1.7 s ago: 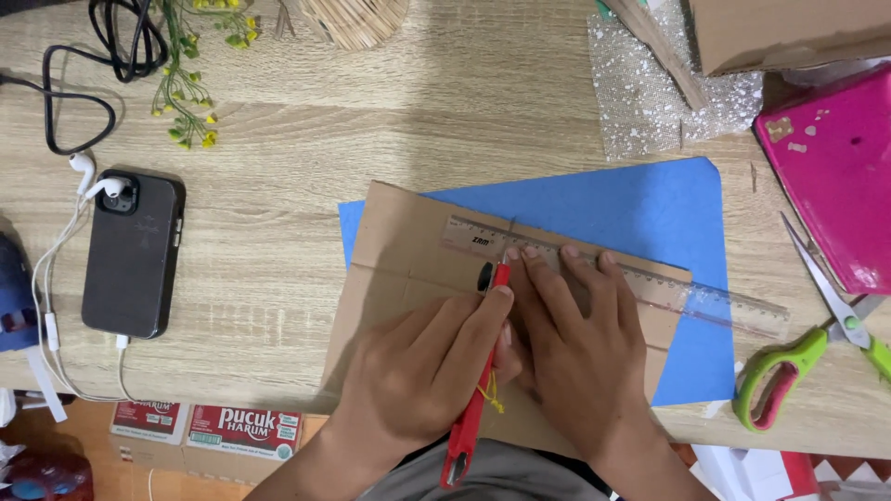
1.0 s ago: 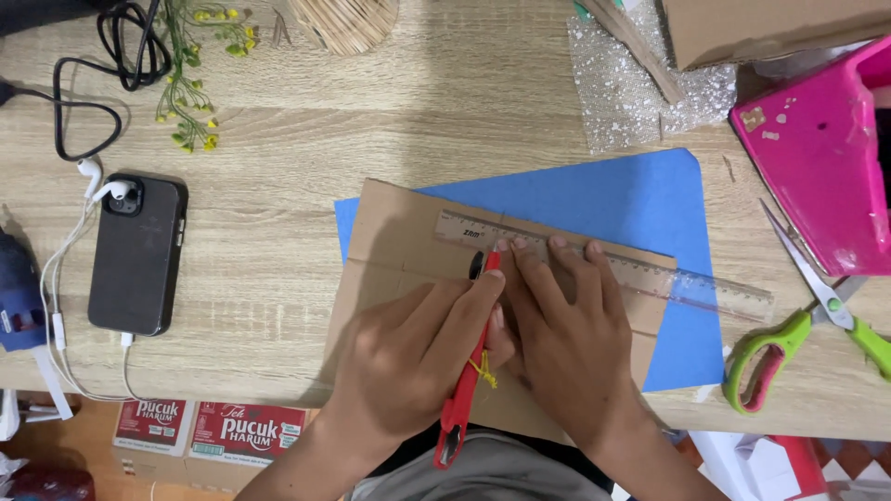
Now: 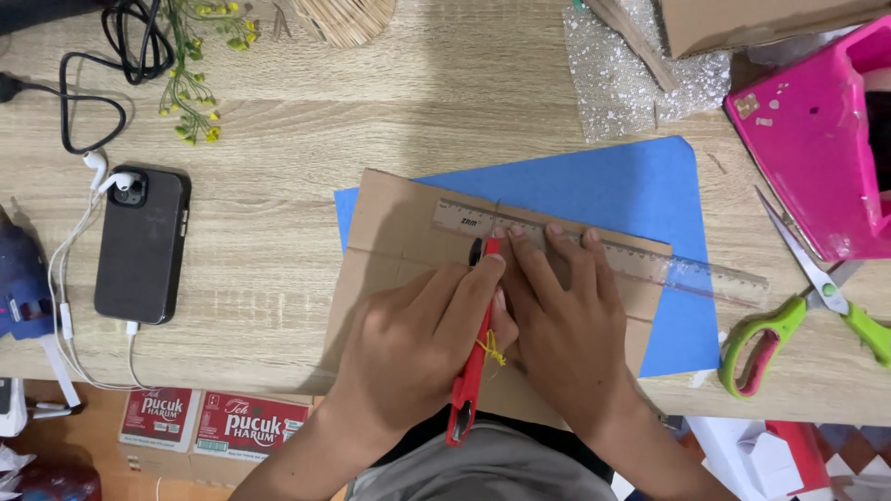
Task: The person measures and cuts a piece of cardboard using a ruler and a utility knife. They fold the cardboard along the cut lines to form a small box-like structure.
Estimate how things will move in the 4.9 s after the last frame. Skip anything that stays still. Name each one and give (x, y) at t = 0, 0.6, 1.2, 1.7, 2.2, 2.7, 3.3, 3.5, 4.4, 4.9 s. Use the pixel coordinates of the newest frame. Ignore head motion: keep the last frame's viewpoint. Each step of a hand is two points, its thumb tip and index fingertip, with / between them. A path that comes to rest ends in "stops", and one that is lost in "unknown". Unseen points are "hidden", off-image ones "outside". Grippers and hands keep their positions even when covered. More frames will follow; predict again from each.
red utility knife: (477, 331) (321, 359) (384, 382) (417, 488) (419, 486) (415, 480) (422, 476) (423, 479) (421, 490) (419, 497)
clear plastic ruler: (601, 252) (585, 271) (474, 351) (484, 331) (479, 331) (479, 328) (481, 327) (481, 328) (475, 333) (473, 336)
left hand: (491, 289)/(496, 269) (357, 360)/(339, 305) (410, 384)/(398, 375) (454, 490)/outside (447, 487)/outside (437, 482)/(423, 498) (434, 477)/(432, 486) (435, 480)/(433, 489) (432, 494)/outside outside
right hand: (502, 284)/(499, 238) (477, 310)/(512, 326) (487, 342)/(497, 283) (493, 253)/(517, 199) (489, 250)/(509, 203) (492, 252)/(508, 204) (479, 333)/(512, 198) (480, 333)/(511, 200) (472, 336)/(507, 202) (468, 340)/(510, 216)

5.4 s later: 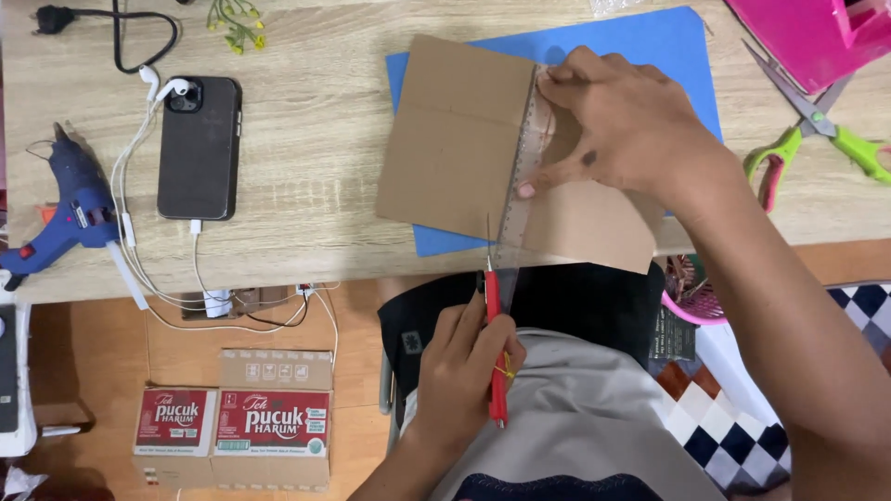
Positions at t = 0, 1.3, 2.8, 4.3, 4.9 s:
red utility knife: (494, 327) (443, 208) (518, 173) (487, 308) (356, 346)
clear plastic ruler: (522, 189) (520, 200) (513, 217) (511, 196) (513, 203)
left hand: (504, 334)/(506, 346) (463, 208)/(447, 163) (524, 177)/(532, 127) (496, 296)/(502, 260) (397, 326)/(387, 277)
right hand: (524, 197)/(539, 92) (522, 197)/(544, 72) (572, 167)/(549, 91) (511, 196)/(544, 92) (520, 200)/(546, 91)

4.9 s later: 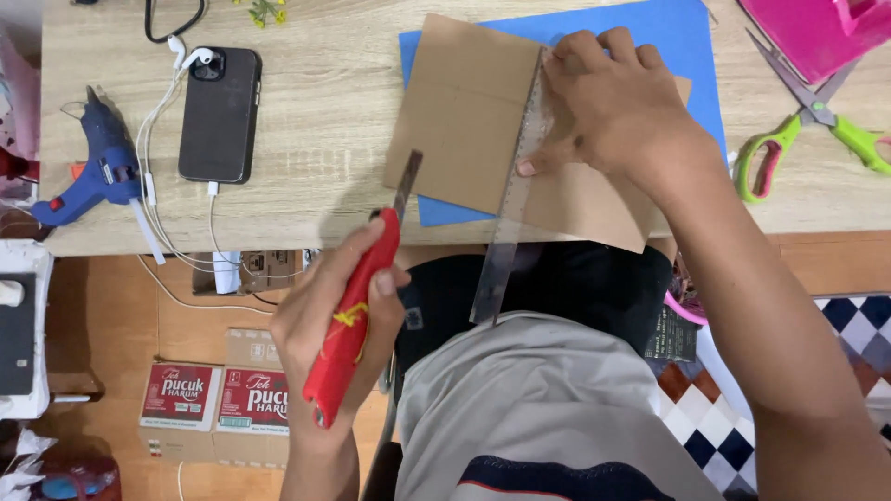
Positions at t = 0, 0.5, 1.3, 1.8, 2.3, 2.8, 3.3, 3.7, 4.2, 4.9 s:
red utility knife: (362, 289) (513, 127) (511, 170) (487, 184) (511, 136) (504, 170) (495, 223) (484, 260) (472, 305) (374, 187)
clear plastic ruler: (518, 184) (512, 211) (516, 211) (512, 192) (512, 197) (510, 199) (511, 192) (511, 187) (516, 186) (585, 161)
left hand: (401, 273)/(394, 228) (534, 100)/(537, 54) (527, 142)/(533, 100) (508, 175)/(514, 128) (524, 124)/(532, 81) (522, 161)/(527, 122) (508, 214)/(516, 171) (496, 257)/(505, 210) (488, 295)/(487, 254) (370, 189)/(369, 135)
right hand: (524, 179)/(555, 76) (532, 174)/(555, 53) (532, 175)/(554, 59) (536, 178)/(550, 70) (584, 166)/(547, 71) (543, 169)/(548, 77) (520, 178)/(549, 84) (521, 177)/(547, 70) (522, 173)/(548, 78) (582, 135)/(583, 33)

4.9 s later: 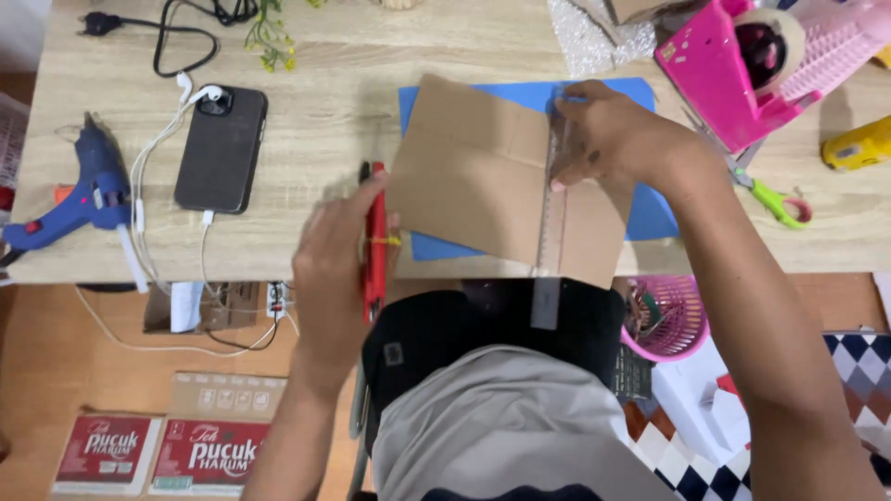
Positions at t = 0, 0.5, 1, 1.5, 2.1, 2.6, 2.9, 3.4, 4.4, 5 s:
red utility knife: (376, 230) (362, 110) (365, 138) stops
clear plastic ruler: (554, 212) (609, 117) stops
brown cardboard piece: (512, 181) (513, 187) (530, 212) (517, 233) (551, 343) (594, 399) (600, 418) (598, 447) (612, 471) (623, 400)
left hand: (381, 231)/(385, 183) (389, 142)/(393, 126) (500, 248)/(466, 213) (457, 271)/(397, 245) (492, 320)/(457, 276) (531, 374)/(521, 342) (553, 378)/(542, 348) (570, 371)/(567, 355) (597, 388)/(594, 328) (641, 447)/(619, 346)
right hand: (558, 190)/(555, 106) (529, 148)/(536, 111) (540, 159)/(541, 129) (549, 194)/(558, 157) (601, 249)/(623, 266) (647, 294)/(662, 315) (691, 315)/(671, 337) (727, 346)/(642, 353) (724, 370)/(656, 402) (814, 497)/(794, 426)

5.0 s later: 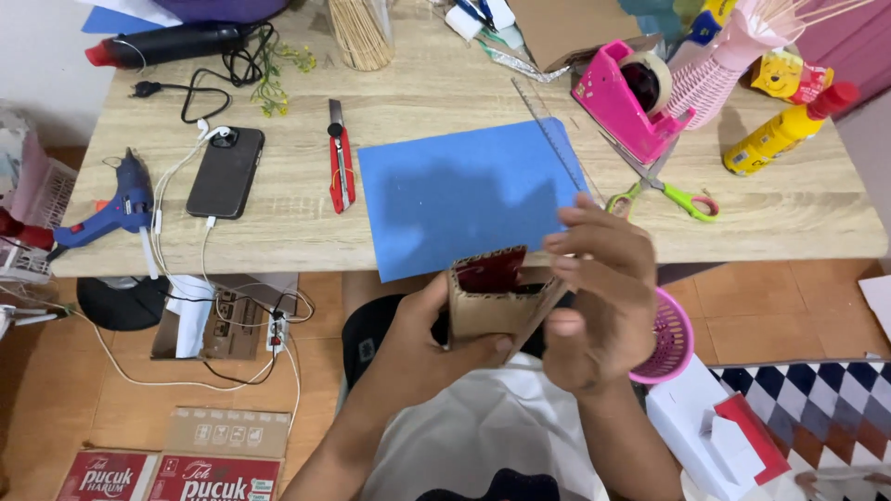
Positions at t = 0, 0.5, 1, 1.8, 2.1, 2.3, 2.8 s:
brown cardboard piece: (498, 306) (511, 333) (540, 348) (485, 299) (497, 286) stops
left hand: (511, 339)/(501, 271) (507, 387)/(518, 340) (518, 433)/(515, 369) (459, 270)/(467, 247) (453, 237)/(485, 240) (444, 238)/(494, 244) (511, 314)/(503, 278)
right hand: (563, 301)/(560, 265) (608, 288)/(561, 303) (616, 409)/(570, 366) (504, 377)/(496, 282) (459, 388)/(487, 308) (453, 378)/(485, 301) (499, 365)/(530, 252)

